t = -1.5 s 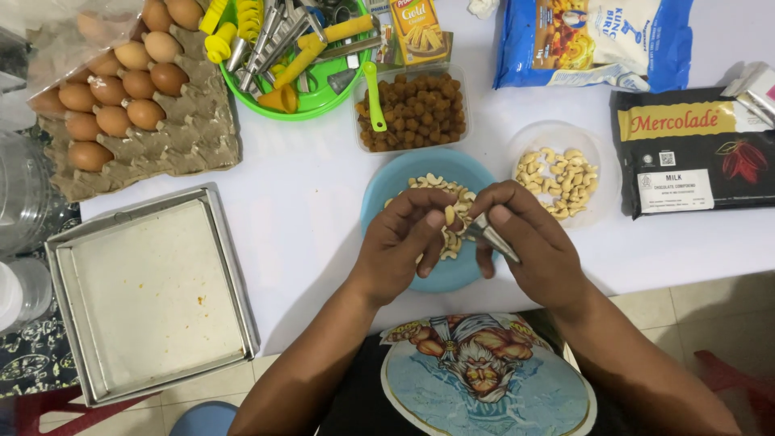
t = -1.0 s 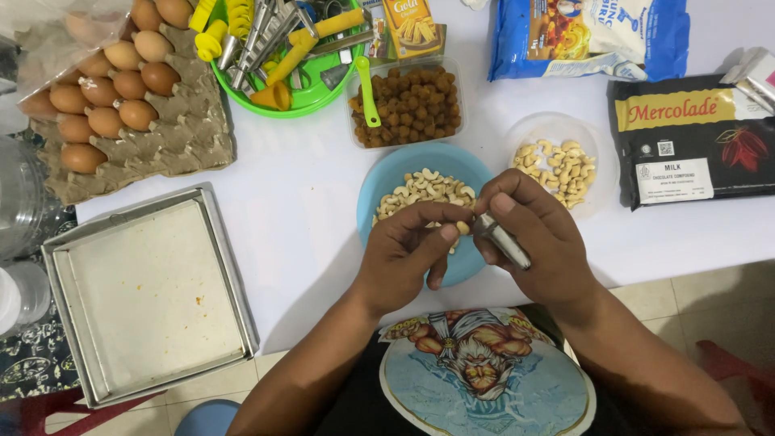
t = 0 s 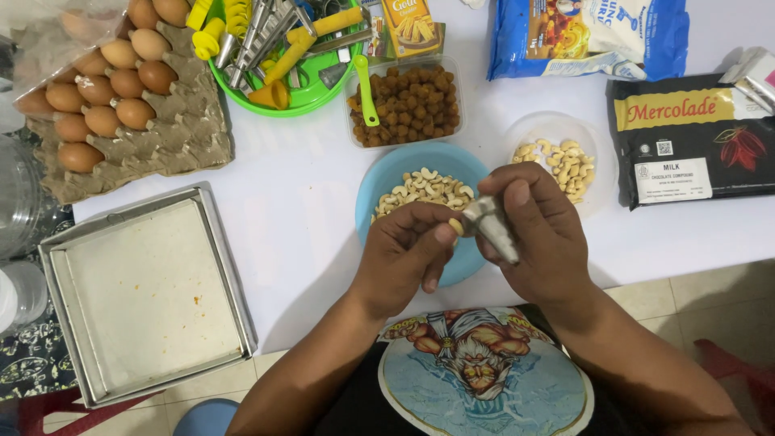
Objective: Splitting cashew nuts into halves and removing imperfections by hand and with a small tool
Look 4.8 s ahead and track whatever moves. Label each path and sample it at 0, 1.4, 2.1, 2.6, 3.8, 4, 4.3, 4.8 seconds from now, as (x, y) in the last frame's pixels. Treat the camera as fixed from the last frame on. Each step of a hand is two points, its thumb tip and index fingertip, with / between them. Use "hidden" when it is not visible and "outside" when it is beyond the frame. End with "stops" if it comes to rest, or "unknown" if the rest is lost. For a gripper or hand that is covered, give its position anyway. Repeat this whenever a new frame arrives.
metal cone piping nozzle: (490, 228) (491, 226) (496, 221) (498, 224) (491, 231) (492, 216) stops
cashew nut: (457, 226) (455, 226) (460, 227) (461, 227) (464, 241) (462, 227) (467, 222) (461, 213)
left hand: (449, 228)/(460, 216) (449, 225)/(456, 212) (454, 226)/(456, 212) (457, 228)/(459, 215) (462, 244)/(463, 235) (458, 232)/(461, 224) (464, 234)/(465, 217) (453, 220)/(460, 205)
right hand: (517, 183)/(481, 189) (492, 241)/(498, 229) (485, 240)/(499, 236) (485, 235)/(494, 235) (485, 240)/(498, 244) (484, 229)/(494, 238) (492, 224)/(502, 227) (490, 226)/(501, 232)

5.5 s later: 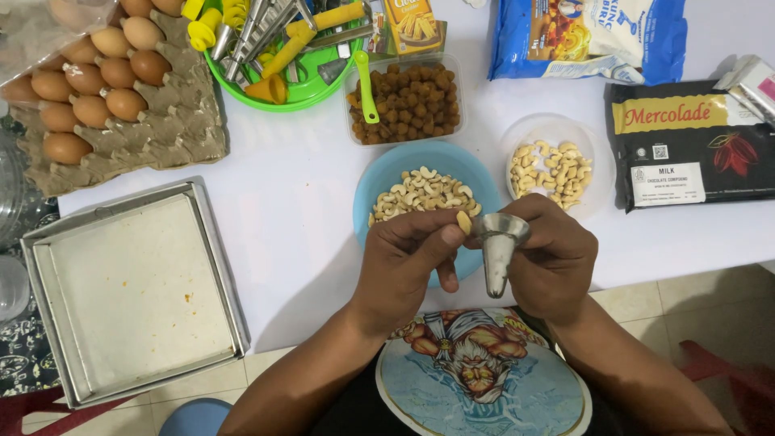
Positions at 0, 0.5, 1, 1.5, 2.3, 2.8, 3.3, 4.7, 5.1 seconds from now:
metal cone piping nozzle: (499, 248) (501, 251) (501, 252) (502, 251) (500, 271) (501, 267) (500, 257) (373, 128) (314, 86)
cashew nut: (464, 222) (469, 226) (470, 228) (471, 229) (473, 244) (471, 248) (468, 246) (411, 215) (421, 223)
left hand: (458, 230)/(462, 210) (465, 237)/(467, 219) (467, 242)/(464, 227) (467, 239)/(469, 226) (465, 251)/(469, 240) (468, 252)/(470, 245) (465, 253)/(469, 249) (412, 219)/(418, 216) (421, 227)/(421, 219)
right hand: (492, 245)/(508, 257) (495, 243)/(504, 254) (494, 242)/(506, 253) (491, 245)/(511, 255) (499, 262)/(513, 270) (498, 266)/(514, 270) (503, 257)/(513, 265) (390, 136)/(400, 128) (314, 66)/(332, 84)

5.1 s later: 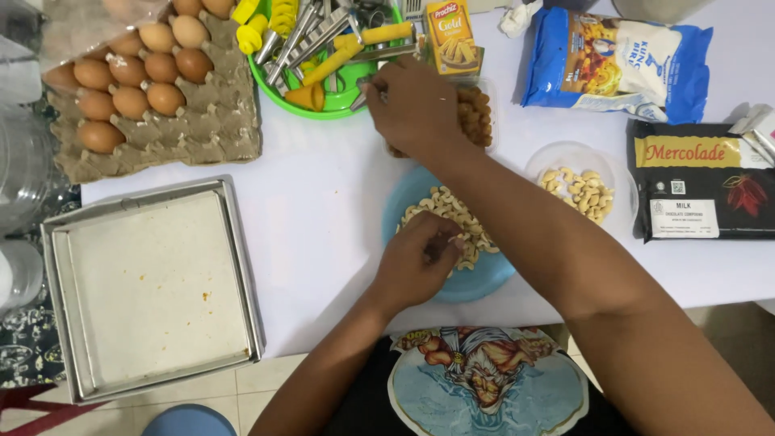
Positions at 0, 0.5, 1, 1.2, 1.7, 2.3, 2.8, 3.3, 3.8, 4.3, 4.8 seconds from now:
metal cone piping nozzle: (362, 98) (373, 85) stops
cashew nut: hidden hidden hidden hidden hidden hidden (575, 192) (525, 227) (502, 232) (484, 248) (466, 261)
left hand: (457, 242)/(457, 235) (448, 243)/(451, 228) (447, 235)/(456, 223) (451, 236)/(459, 224) (450, 240)/(455, 224) (457, 243)/(464, 228) (456, 242)/(463, 229) (515, 232)/(520, 232) (501, 237)/(500, 226) (481, 253)/(474, 245) (465, 267)/(455, 259)
right hand: (364, 79)/(376, 97) (407, 121)/(407, 110) (612, 207)/(610, 193) (569, 208)/(572, 177) (566, 219)/(567, 210) (561, 204)/(554, 184) (574, 202)/(580, 193) (529, 234)/(531, 222) (507, 238)/(507, 227) (495, 253)/(489, 237) (478, 263)/(472, 257)

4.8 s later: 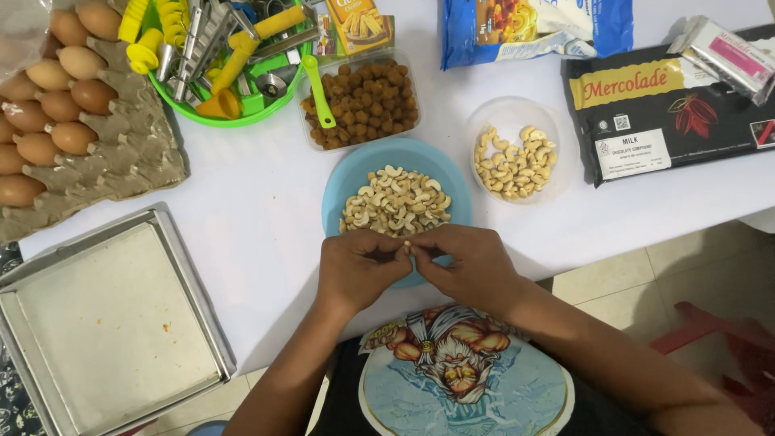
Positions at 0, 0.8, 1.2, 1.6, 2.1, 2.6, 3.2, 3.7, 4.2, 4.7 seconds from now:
right hand: (414, 246)/(407, 241) (411, 246)/(414, 241) (415, 241)/(412, 232) (419, 234)/(412, 223) (411, 237)/(406, 233) (410, 242)/(412, 237) (415, 243)/(408, 240) (410, 251)/(401, 245) (412, 251)/(411, 246) (410, 252)/(412, 247)

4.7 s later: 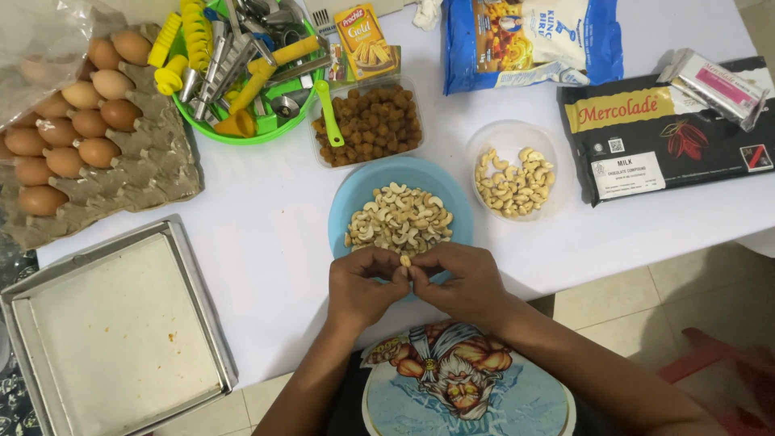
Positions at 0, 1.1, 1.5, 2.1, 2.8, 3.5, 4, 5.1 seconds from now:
cashew nut: (404, 260) (403, 253) (403, 254) (407, 244) (407, 239) (404, 253) (401, 257) hidden
left hand: (405, 271)/(401, 265) (406, 263)/(399, 267) (401, 268)/(398, 267) (409, 254)/(401, 254) (409, 255)/(406, 245) (406, 258)/(397, 257) (401, 262)/(393, 260) (401, 250)/(404, 249)
right hand: (411, 266)/(413, 261) (412, 260)/(412, 257) (415, 260)/(412, 254) (413, 250)/(417, 246) (415, 244)/(415, 241) (415, 252)/(408, 251) (417, 253)/(413, 254) (487, 193)/(493, 197)

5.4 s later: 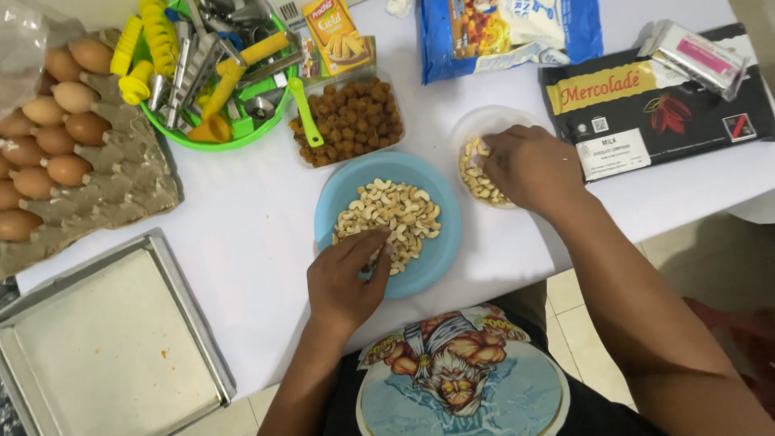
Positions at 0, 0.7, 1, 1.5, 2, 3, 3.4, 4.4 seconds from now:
cashew nut: hidden (493, 146) (453, 185) (395, 223) (393, 231) (396, 237) (404, 239) (399, 246)
left hand: (387, 244)/(390, 234) (400, 247)/(408, 230) (390, 251)/(411, 237) (398, 227)/(393, 217) (395, 235)/(391, 228) (397, 245)/(390, 232) (405, 245)/(399, 236) (397, 255)/(394, 251)
right hand: (487, 162)/(488, 146) (491, 156)/(492, 142) (454, 192)/(447, 173) (400, 231)/(400, 219) (401, 239)/(400, 228) (407, 238)/(400, 227) (416, 241)/(407, 232) (401, 251)/(405, 244)

